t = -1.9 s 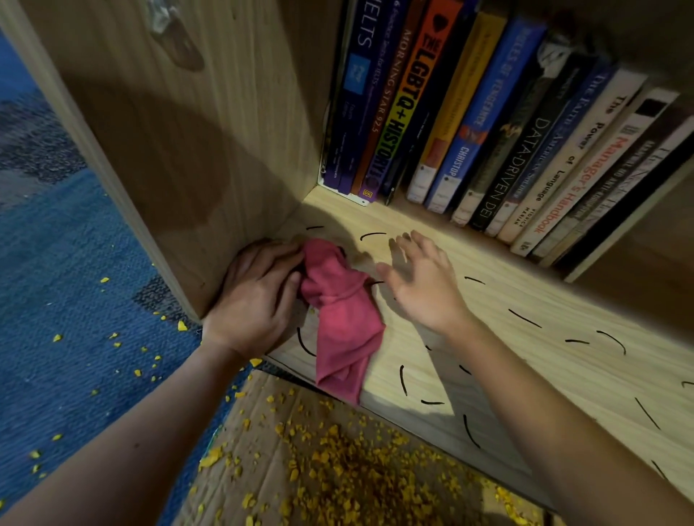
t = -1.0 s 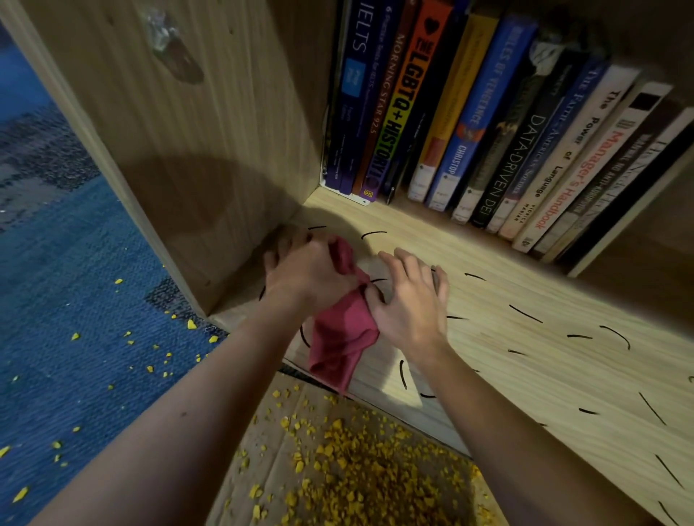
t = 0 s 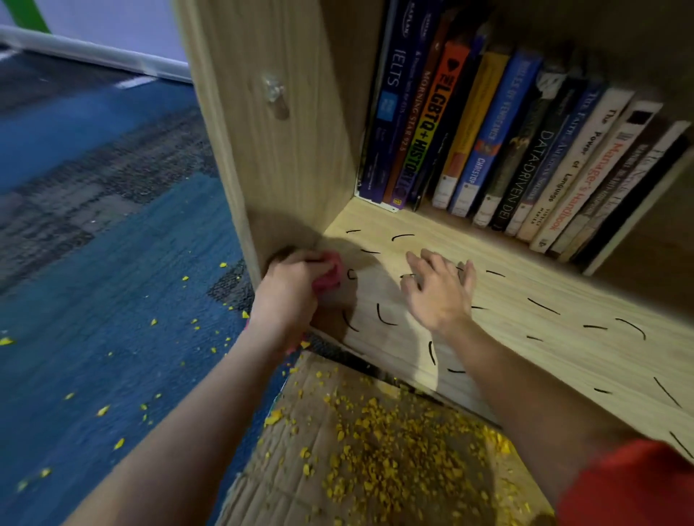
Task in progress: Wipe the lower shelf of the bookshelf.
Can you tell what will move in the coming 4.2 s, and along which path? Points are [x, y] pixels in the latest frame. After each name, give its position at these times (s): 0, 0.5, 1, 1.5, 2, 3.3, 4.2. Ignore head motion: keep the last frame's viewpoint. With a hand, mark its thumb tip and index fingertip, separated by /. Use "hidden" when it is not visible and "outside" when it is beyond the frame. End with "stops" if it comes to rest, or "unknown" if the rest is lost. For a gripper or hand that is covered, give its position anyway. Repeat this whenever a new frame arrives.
pink cleaning cloth: [329, 277] [324, 293] [312, 282] [336, 295] [297, 356] [308, 355] [310, 419]
left hand: [309, 283]/[335, 259] [296, 309]/[321, 269] [296, 299]/[307, 267] [317, 310]/[333, 291] [304, 294]/[317, 273] [312, 284]/[316, 270] [323, 354]/[361, 326]
right hand: [410, 269]/[407, 252] [372, 346]/[397, 296] [369, 347]/[397, 304] [368, 347]/[395, 299] [371, 347]/[397, 300] [370, 348]/[394, 300] [381, 371]/[403, 318]

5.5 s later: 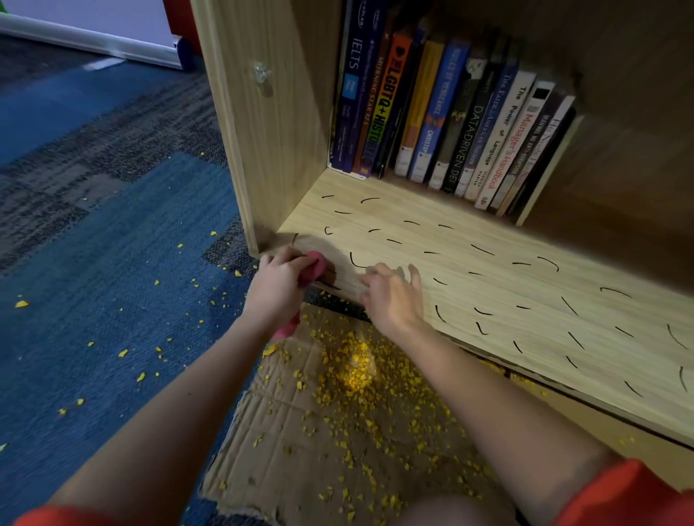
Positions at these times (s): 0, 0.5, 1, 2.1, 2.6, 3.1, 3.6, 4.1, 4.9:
pink cleaning cloth: [311, 270] [288, 317] [331, 269] [338, 276] [286, 316] [311, 262] [285, 291] [284, 294] [260, 256]
left hand: [288, 277]/[310, 245] [307, 268]/[326, 252] [316, 264]/[333, 256] [323, 272]/[341, 262] [295, 259]/[313, 246] [295, 264]/[311, 255] [291, 230]/[294, 232] [295, 235]/[305, 236] [302, 225]/[304, 227]
right hand: [370, 289]/[360, 278] [364, 290]/[354, 274] [375, 297]/[351, 275] [376, 296]/[352, 281] [373, 294]/[353, 274] [337, 293]/[356, 250] [322, 292]/[350, 239] [321, 293]/[351, 232] [322, 293]/[350, 232]

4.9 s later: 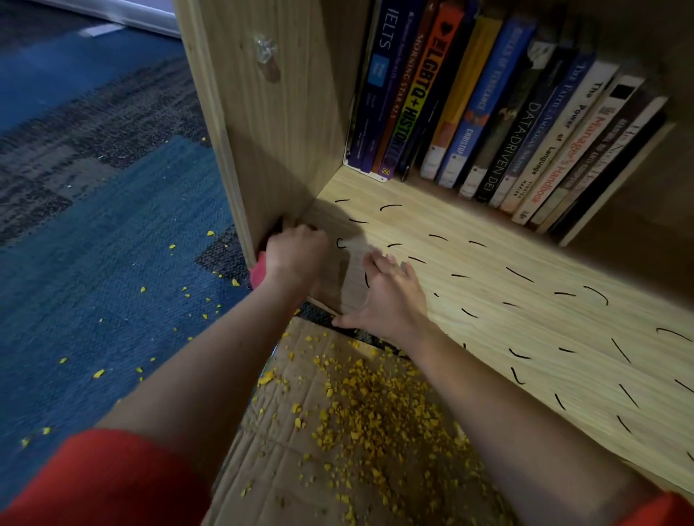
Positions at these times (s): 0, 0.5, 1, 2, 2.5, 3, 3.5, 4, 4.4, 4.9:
pink cleaning cloth: [258, 272] [282, 334] [345, 262] [277, 262] [287, 323] [284, 320] [296, 304] [297, 301] [303, 326] [290, 325]
left hand: [310, 238]/[313, 238] [308, 268]/[314, 255] [335, 263]/[352, 249] [348, 242]/[353, 236] [326, 261]/[344, 251] [312, 254]/[328, 245] [331, 248]/[335, 242] [312, 231]/[320, 234] [327, 258]/[340, 247] [327, 262]/[333, 254]
right hand: [330, 319]/[365, 246] [348, 328]/[362, 255] [348, 327]/[364, 251] [347, 327]/[366, 256] [348, 327]/[365, 252] [348, 327]/[365, 252] [348, 326]/[366, 251] [349, 327]/[365, 252] [348, 325]/[366, 261] [348, 323]/[368, 258]

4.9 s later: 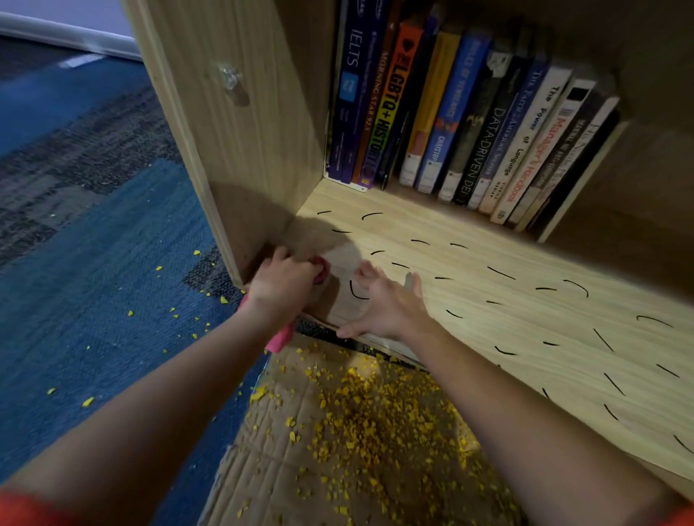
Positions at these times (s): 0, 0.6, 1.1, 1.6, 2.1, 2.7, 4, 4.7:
pink cleaning cloth: [280, 338] [279, 331] [304, 357] [317, 321] [305, 329] [294, 355] [298, 349] [308, 346]
left hand: [312, 273]/[318, 265] [302, 268]/[317, 241] [316, 287]/[328, 268] [335, 268]/[344, 258] [341, 274]/[354, 266] [340, 302]/[358, 283] [345, 300]/[368, 280] [359, 301]/[373, 283]
right hand: [336, 331]/[352, 266] [336, 331]/[353, 264] [344, 327]/[369, 275] [352, 328]/[376, 283] stops

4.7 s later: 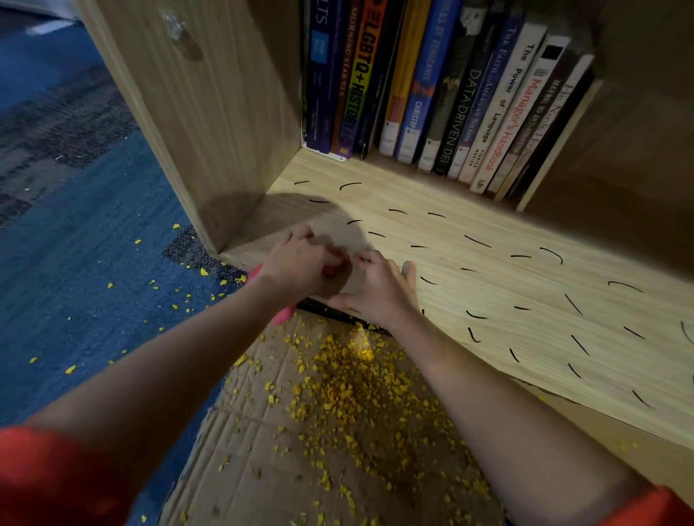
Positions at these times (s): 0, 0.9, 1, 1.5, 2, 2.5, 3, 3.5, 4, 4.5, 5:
pink cleaning cloth: [283, 313] [252, 279] [280, 314] [272, 291] [242, 260] [301, 288] [305, 277] [337, 308] [322, 310] [333, 316] [312, 276]
left hand: [333, 269]/[348, 252] [331, 271]/[345, 252] [316, 264]/[340, 246] [292, 241]/[314, 223] [304, 234]/[314, 225] [329, 228]/[322, 232] [278, 251]/[263, 218] stops
right hand: [325, 298]/[351, 250] [324, 297]/[349, 252] [323, 298]/[352, 251] [324, 298]/[352, 249] [323, 298]/[353, 250] [325, 297]/[349, 252] [334, 281]/[355, 254] [324, 240]/[312, 223] [284, 249]/[275, 219] [299, 257]/[284, 225] [311, 275]/[302, 228]

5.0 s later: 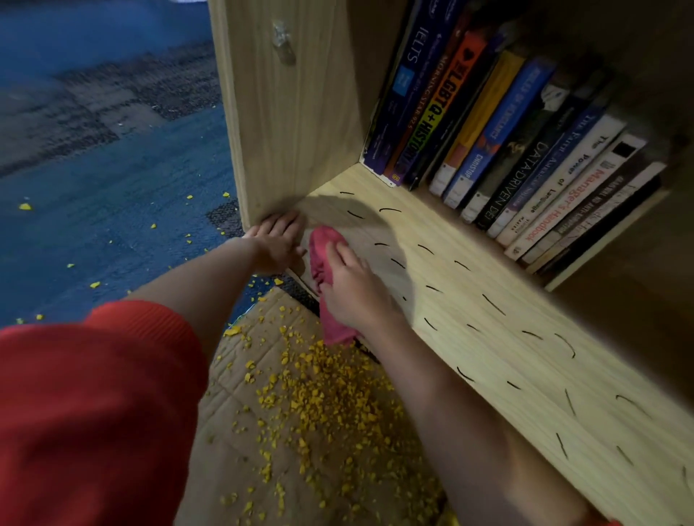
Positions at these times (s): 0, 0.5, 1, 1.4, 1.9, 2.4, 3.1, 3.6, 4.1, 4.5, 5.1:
pink cleaning cloth: [324, 280] [325, 278] [332, 282] [331, 287] [323, 271] [343, 308] [341, 305] [328, 302] [335, 297] [345, 304] [344, 294]
left hand: [306, 247]/[299, 213] [303, 263]/[307, 229] [305, 260]/[308, 226] [304, 263]/[308, 213] [314, 261]/[299, 234] [312, 277]/[317, 208] stops
right hand: [323, 279]/[331, 234] [331, 274]/[328, 237] [328, 282]/[335, 244] [311, 282]/[340, 247] [316, 274]/[319, 245] [335, 252]/[337, 225] [346, 230]/[357, 217] [329, 234]/[333, 218] [337, 225]/[341, 215] [340, 240]/[337, 220] [339, 224]/[339, 208]

